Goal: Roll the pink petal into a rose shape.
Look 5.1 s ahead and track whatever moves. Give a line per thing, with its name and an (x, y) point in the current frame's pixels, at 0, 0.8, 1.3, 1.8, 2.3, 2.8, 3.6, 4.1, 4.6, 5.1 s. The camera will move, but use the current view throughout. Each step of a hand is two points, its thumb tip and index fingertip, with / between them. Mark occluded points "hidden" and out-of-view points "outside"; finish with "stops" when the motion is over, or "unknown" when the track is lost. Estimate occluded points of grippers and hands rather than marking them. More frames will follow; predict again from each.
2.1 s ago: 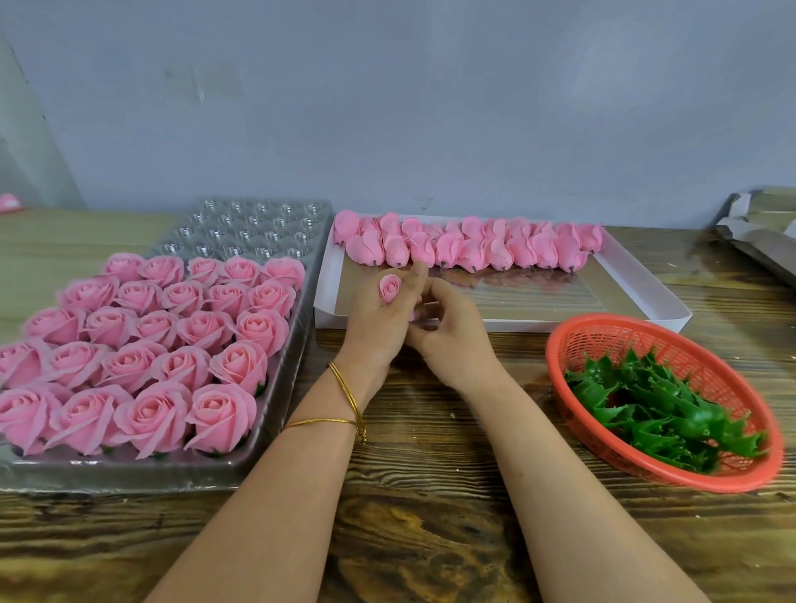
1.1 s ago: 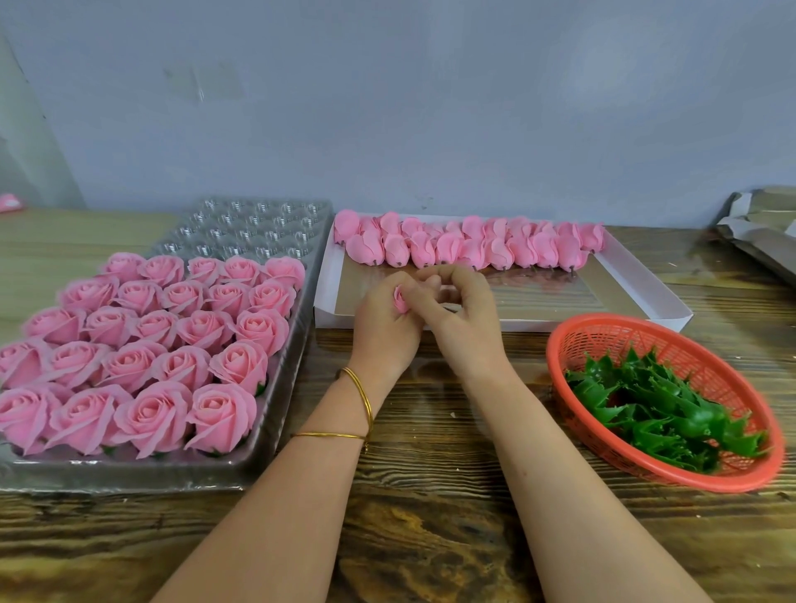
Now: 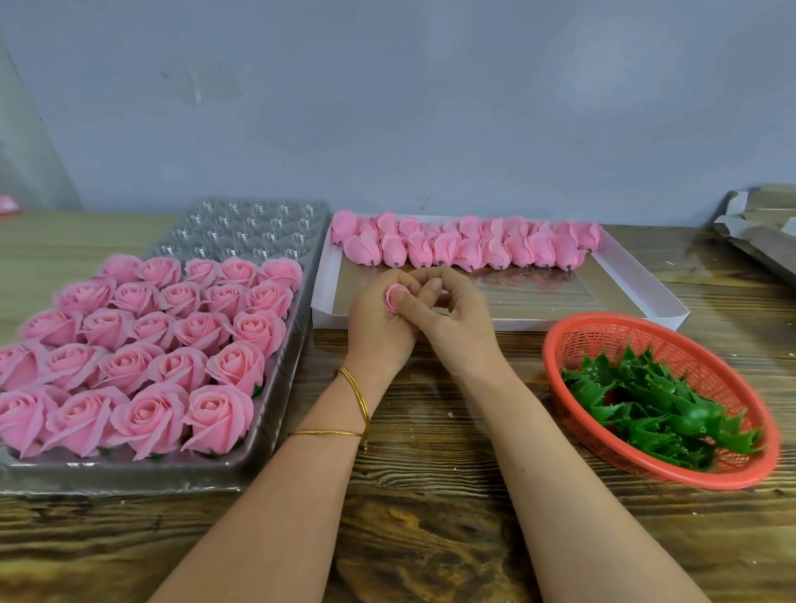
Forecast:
pink rosebud: (394, 298) (377, 287) (381, 284) (379, 283) (385, 284) (381, 284) (377, 281) (381, 280) (396, 291) (399, 300)
left hand: (438, 281)/(423, 300) (401, 251)/(409, 294) (424, 265)/(430, 281) (422, 260)/(423, 288) (428, 265)/(432, 277) (417, 257)/(423, 286) (412, 259)/(414, 280) (425, 267)/(431, 273) (427, 278)/(431, 297) (440, 284)/(448, 286)
right hand: (390, 292)/(403, 285) (385, 324)/(394, 291) (391, 322)/(384, 294) (389, 334)/(387, 297) (389, 325)/(382, 300) (388, 328)/(403, 302) (381, 330)/(388, 300) (390, 322)/(384, 301) (417, 277)/(418, 279) (402, 284)/(409, 286)

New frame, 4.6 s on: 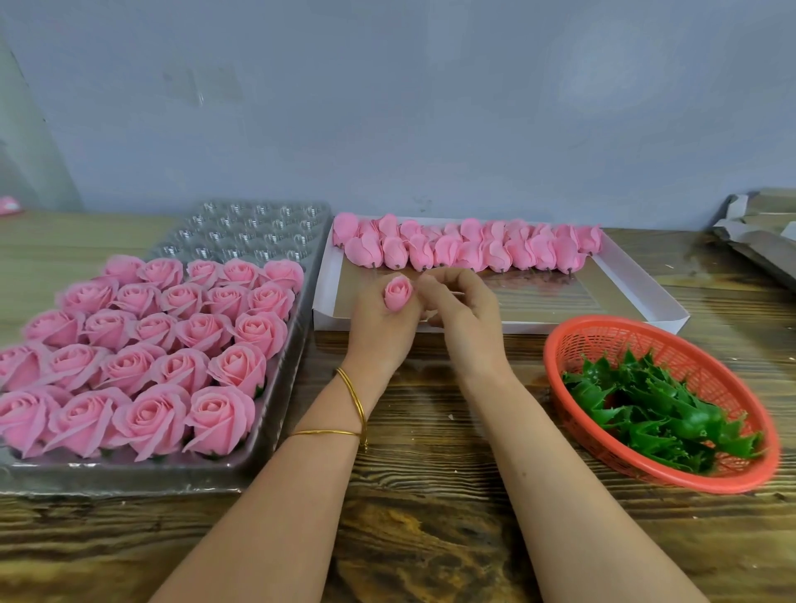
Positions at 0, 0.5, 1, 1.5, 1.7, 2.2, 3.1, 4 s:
pink rosebud: (397, 293) (400, 302) (396, 307) (384, 290) stops
left hand: (428, 280)/(432, 300) (441, 287)/(448, 289) (440, 285)/(448, 309) (418, 265)/(416, 297) (419, 260)/(423, 282) (422, 260)/(418, 298) (421, 256)/(425, 291) (424, 262)/(420, 297)
right hand: (417, 280)/(418, 281) (403, 286)/(410, 288) (398, 294)/(407, 291) (415, 305)/(405, 299) (384, 333)/(397, 304) (383, 329)/(388, 310) (388, 321)/(385, 290) (389, 321)/(391, 300)

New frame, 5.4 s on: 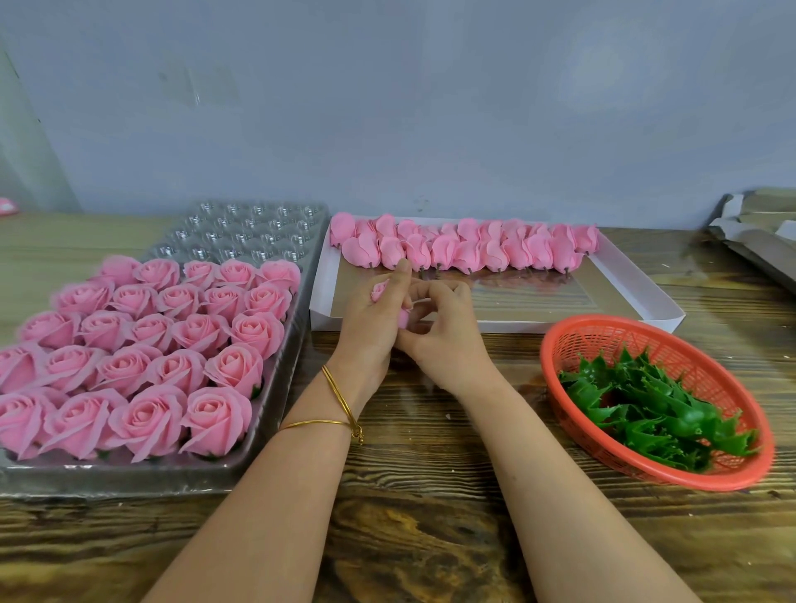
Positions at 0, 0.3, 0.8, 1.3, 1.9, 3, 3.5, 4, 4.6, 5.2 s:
pink rosebud: (381, 293) (383, 292) (381, 292) (382, 291) (381, 292) (398, 306) (397, 310) (395, 311) (390, 298) (389, 305)
left hand: (407, 260)/(404, 305) (419, 264)/(426, 296) (408, 261)/(405, 300) (419, 268)/(421, 292) (410, 258)/(414, 302) (434, 283)/(439, 300) (435, 286)/(436, 311) (435, 289)/(443, 300) (418, 272)/(420, 307) (385, 248)/(409, 276)
right hand: (390, 326)/(401, 300) (391, 322)/(388, 301) (388, 327)/(397, 298) (394, 322)/(389, 300) (393, 326)/(402, 300) (393, 294)/(402, 287) (396, 300)/(401, 294) (393, 304)/(400, 295) (403, 273)/(396, 294) (380, 325)/(394, 298)

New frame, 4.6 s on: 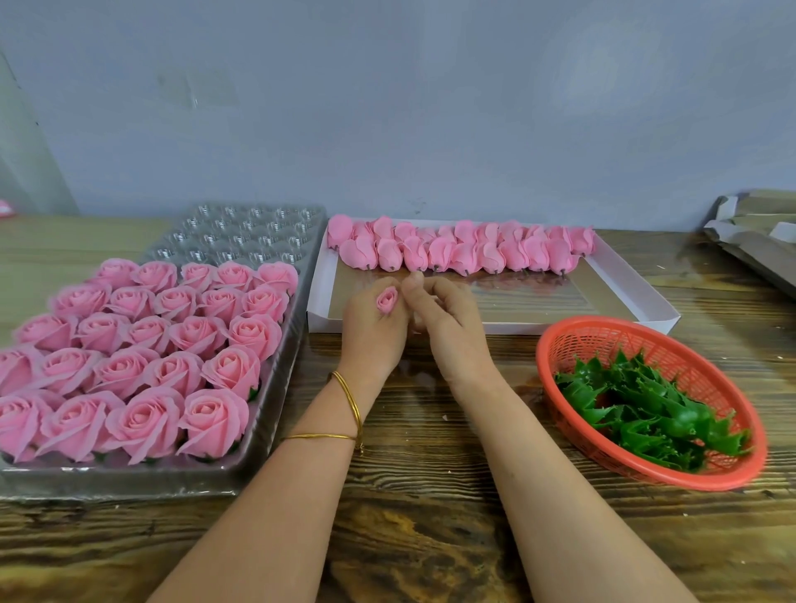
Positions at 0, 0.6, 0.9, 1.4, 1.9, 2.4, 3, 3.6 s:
pink rosebud: (387, 300) (386, 307) (387, 306) (366, 288) (387, 309) (363, 286) (391, 308) (392, 316)
left hand: (415, 274)/(417, 309) (382, 250)/(406, 278) (386, 248)/(411, 281) (397, 253)/(418, 278) (389, 254)/(405, 279) (395, 260)/(404, 281) (425, 283)/(424, 312) (428, 284)/(437, 293)
right hand: (400, 275)/(393, 296) (377, 327)/(391, 299) (377, 323)/(392, 296) (379, 319)/(381, 296) (374, 329)/(381, 300) (378, 319)/(369, 296) (391, 290)/(400, 287) (391, 296)/(395, 289)

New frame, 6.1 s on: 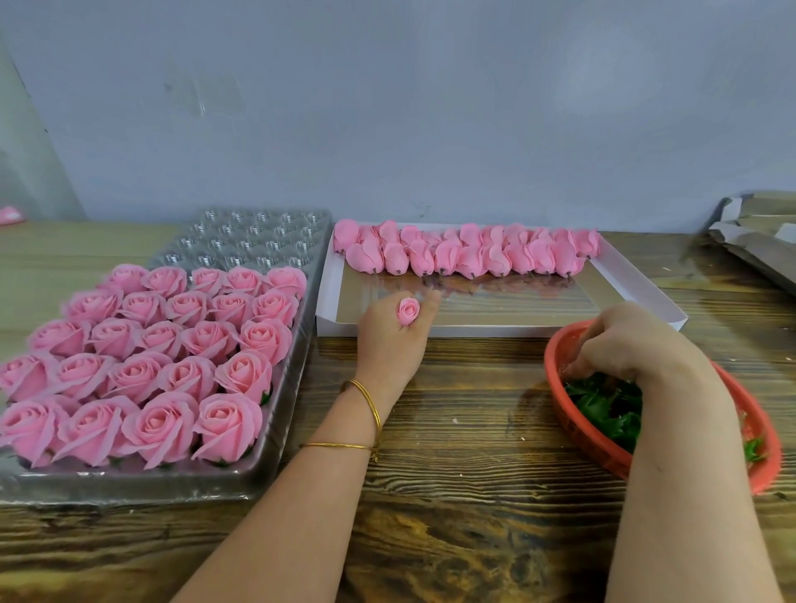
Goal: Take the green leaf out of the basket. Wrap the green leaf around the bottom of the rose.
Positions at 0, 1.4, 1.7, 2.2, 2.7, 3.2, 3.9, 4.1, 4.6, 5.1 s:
pink rosebud: (408, 311) (409, 312) (407, 311) (401, 307) (383, 296) (410, 315) (413, 318) (414, 317) (413, 316) (409, 314)
green leaf calyx: hidden (620, 282) (565, 261) (455, 297) (448, 321) (432, 327) (424, 328) (425, 327) (423, 327) (419, 328)
left hand: (434, 288)/(417, 329) (436, 291)/(415, 331) (435, 290)/(417, 331) (425, 284)/(421, 320) (401, 266)/(419, 308) (412, 262)/(421, 306) (414, 263)/(423, 308) (416, 261)/(425, 312) (413, 263)/(425, 313) (405, 266)/(419, 310)
right hand: (576, 366)/(569, 354) (593, 274)/(599, 261) (534, 259)/(557, 242) (430, 297)/(442, 266) (429, 334)/(433, 307) (414, 343)/(417, 317) (398, 342)/(406, 327) (401, 342)/(408, 328) (402, 343)/(403, 328) (418, 346)/(395, 319)

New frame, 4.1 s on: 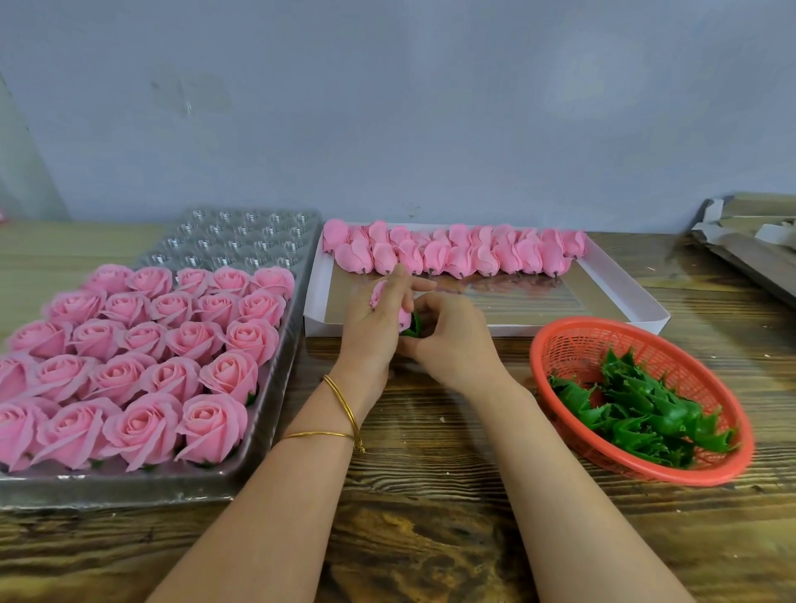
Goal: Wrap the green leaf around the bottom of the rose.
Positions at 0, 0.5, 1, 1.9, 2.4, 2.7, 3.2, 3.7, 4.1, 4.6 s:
left hand: (403, 261)/(412, 311) (400, 263)/(412, 313) (392, 266)/(406, 310) (392, 264)/(407, 310) (392, 264)/(414, 308) (392, 261)/(419, 299) (388, 260)/(418, 291) (395, 261)/(429, 278) (391, 263)/(408, 304) (397, 264)/(423, 291)
right hand: (389, 341)/(395, 328) (390, 343)/(391, 328) (406, 346)/(382, 319) (403, 339)/(391, 314) (411, 329)/(391, 314) (403, 331)/(398, 310) (403, 312)/(392, 304) (399, 330)/(388, 305) (397, 321)/(388, 307) (400, 320)/(391, 313)

